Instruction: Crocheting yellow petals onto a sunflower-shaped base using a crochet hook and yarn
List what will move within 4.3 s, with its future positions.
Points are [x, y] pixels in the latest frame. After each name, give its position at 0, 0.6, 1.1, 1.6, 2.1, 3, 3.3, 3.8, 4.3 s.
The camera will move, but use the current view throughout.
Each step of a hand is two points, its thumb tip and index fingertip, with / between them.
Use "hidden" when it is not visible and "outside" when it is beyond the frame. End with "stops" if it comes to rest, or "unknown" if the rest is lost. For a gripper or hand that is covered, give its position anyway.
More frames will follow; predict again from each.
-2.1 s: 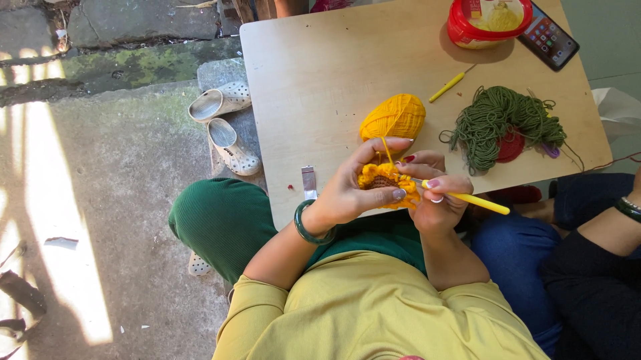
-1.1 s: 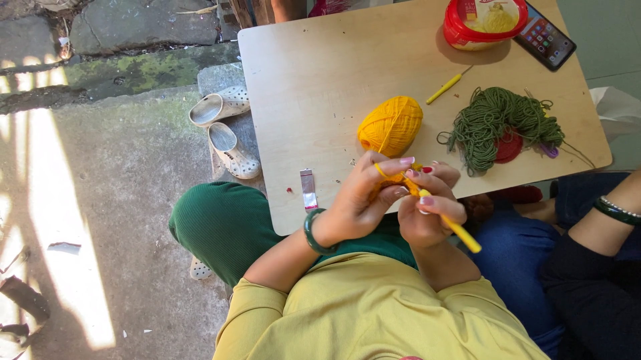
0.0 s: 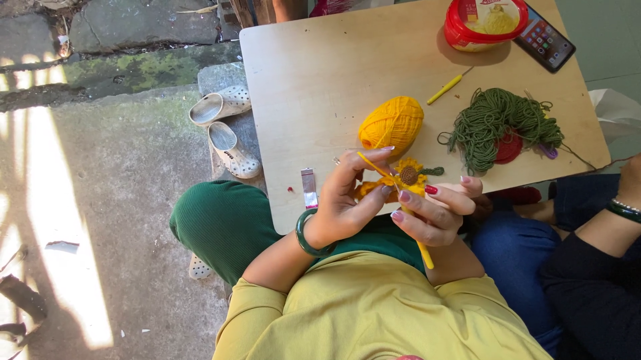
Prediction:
yellow-handled crochet hook: [419, 238] [427, 232] [432, 228] [428, 231] [435, 226] [448, 210] [454, 205] [465, 199] [467, 203]
large crocheted sunflower: [379, 191] [380, 188] [379, 189] [380, 192] [414, 175] [387, 191] [384, 190] [374, 193] [370, 199]
left hand: [389, 186]/[386, 151] [379, 178]/[383, 150] [377, 175]/[376, 153] [373, 179]/[374, 147] [392, 186]/[384, 142] [394, 196]/[358, 118] [387, 193]/[356, 121] [387, 202]/[367, 122] [382, 209]/[378, 134]
right hand: [407, 216]/[392, 215] [401, 208]/[397, 212] [401, 210]/[406, 211] [401, 208]/[403, 214] [406, 199]/[414, 210] [414, 205]/[416, 205] [425, 207]/[426, 202] [437, 209]/[437, 199] [436, 219]/[433, 210]

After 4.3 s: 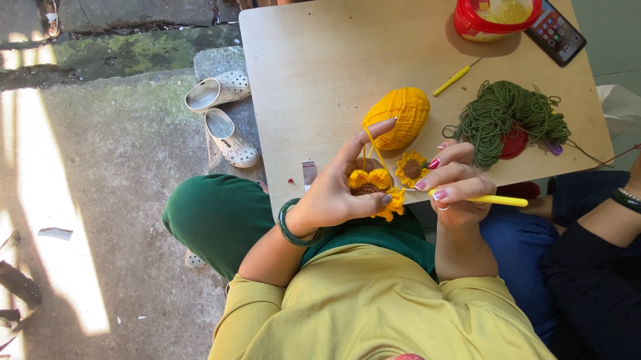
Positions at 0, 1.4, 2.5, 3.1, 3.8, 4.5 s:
yellow-handled crochet hook: [474, 198] [457, 201] [457, 208] [472, 201] [476, 169] [462, 174]
large crocheted sunflower: [374, 192] [393, 188] [393, 187] [377, 196] [376, 199] [393, 182]
left hand: [386, 203]/[385, 124] [386, 181]/[389, 128] [398, 183]/[367, 109] [403, 208]/[385, 100] [393, 206]/[402, 126] [388, 167]/[381, 114]
right hand: [442, 214]/[437, 204] [429, 196]/[431, 199] [429, 201]/[431, 201] [444, 214]/[444, 204] [454, 187]/[443, 181] [440, 174]/[434, 172]

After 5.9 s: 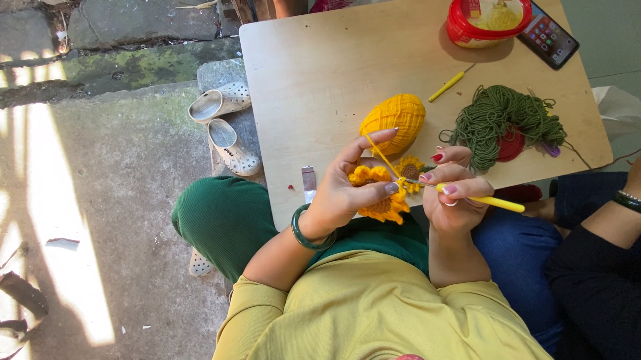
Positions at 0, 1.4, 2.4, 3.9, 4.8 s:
yellow-handled crochet hook: [476, 197] [477, 182] [477, 174] [425, 251] [429, 256]
large crocheted sunflower: [379, 196] [374, 197] [390, 183] [396, 165] [409, 183]
left hand: [395, 188]/[389, 129] [391, 193]/[400, 147] [373, 171]/[391, 143] [386, 196]/[402, 188] [384, 193]/[396, 182]
right hand: [446, 204]/[447, 196] [455, 191]/[451, 184] [447, 183]/[441, 179] [401, 222]/[399, 226] [398, 215]/[404, 224]

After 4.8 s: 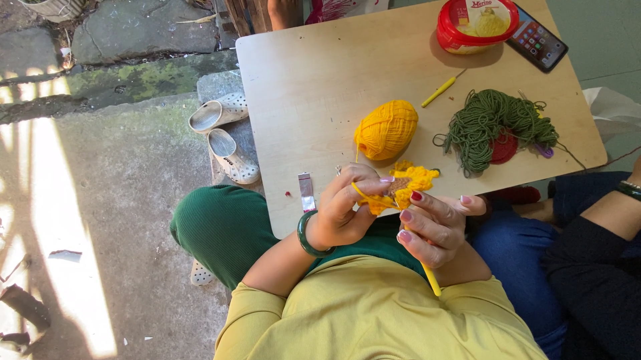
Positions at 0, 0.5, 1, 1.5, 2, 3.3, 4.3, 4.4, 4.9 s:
yellow-handled crochet hook: [423, 258] [434, 235] [429, 238] [432, 242] [430, 236] [427, 261] [431, 263] stops
large crocheted sunflower: [401, 187] [391, 184] [373, 199] [383, 198] [399, 179] [404, 193] [404, 192] [405, 194] [398, 187]
left hand: [378, 197]/[387, 186] [388, 187]/[379, 149] [379, 191]/[367, 135] [389, 200]/[383, 156] [392, 203]/[392, 182] [386, 218]/[383, 210] [386, 224]/[391, 222] [387, 222]/[390, 217] [384, 236]/[393, 233]
right hand: [392, 219]/[397, 227] [395, 212]/[403, 209] [391, 219]/[390, 213] [395, 225]/[401, 221] [396, 219]/[404, 219] [404, 223]/[406, 257] [403, 227]/[407, 250] stops

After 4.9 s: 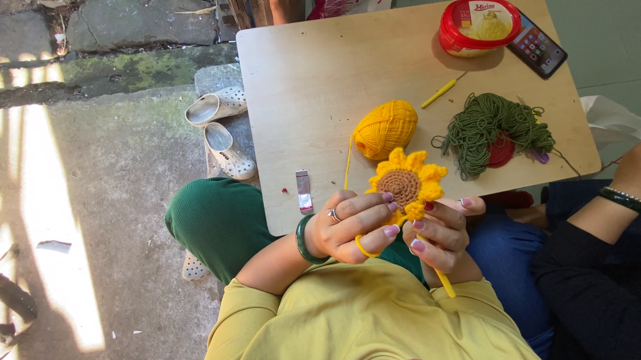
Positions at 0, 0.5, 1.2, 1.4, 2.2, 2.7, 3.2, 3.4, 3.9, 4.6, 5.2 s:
yellow-handled crochet hook: [434, 263] [444, 266] [438, 274] [438, 277] [435, 273] [438, 273] [428, 265] [429, 261] [440, 263] [435, 261] [439, 206]
large crocheted sunflower: [403, 186] [409, 192] [418, 203] [416, 202] [417, 202] [414, 199] [415, 192] [409, 187] [417, 192] [417, 192] [390, 161]
left hand: [388, 236]/[397, 233] [392, 225]/[393, 225] [395, 221]/[391, 211] [392, 223]/[386, 216] [395, 225]/[386, 216] [392, 225]/[399, 229] [394, 216]/[402, 213] [389, 208]/[385, 202] [396, 214]/[401, 203] [400, 209]/[406, 195] [382, 199]/[396, 222]
right hand: [407, 232]/[413, 251] [416, 225]/[415, 250] [410, 230]/[415, 255] [410, 238]/[412, 260] [406, 222]/[413, 257] [425, 253]/[404, 257] [405, 225]/[401, 243] [402, 216]/[405, 240] [407, 215]/[415, 241] [414, 212]/[413, 239] [414, 201]/[425, 201]

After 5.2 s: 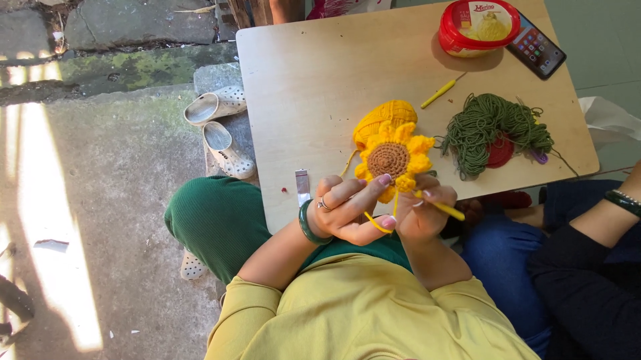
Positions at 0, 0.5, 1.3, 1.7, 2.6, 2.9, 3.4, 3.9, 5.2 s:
yellow-handled crochet hook: [439, 205] [441, 222] [455, 198] [459, 216] [421, 231] [420, 228] [416, 239] [408, 241] [400, 234]
large crocheted sunflower: [391, 160] [396, 160] [388, 185] [389, 188] [400, 173] [390, 171] [397, 181] [390, 180] [386, 191]
left hand: [382, 198]/[398, 220] [379, 188]/[398, 205] [372, 170]/[373, 123] [382, 178]/[383, 143] [394, 191]/[396, 177] [386, 185]/[382, 175] [403, 197]/[406, 201] [385, 222]/[401, 187] [388, 224]/[374, 247]
right hand: [414, 200]/[426, 200] [408, 206]/[420, 206] [417, 187]/[428, 183] [421, 199]/[434, 201] [397, 205]/[410, 216] [389, 202]/[403, 208] [397, 217]/[415, 234] [389, 218]/[403, 240] [386, 232]/[394, 241]

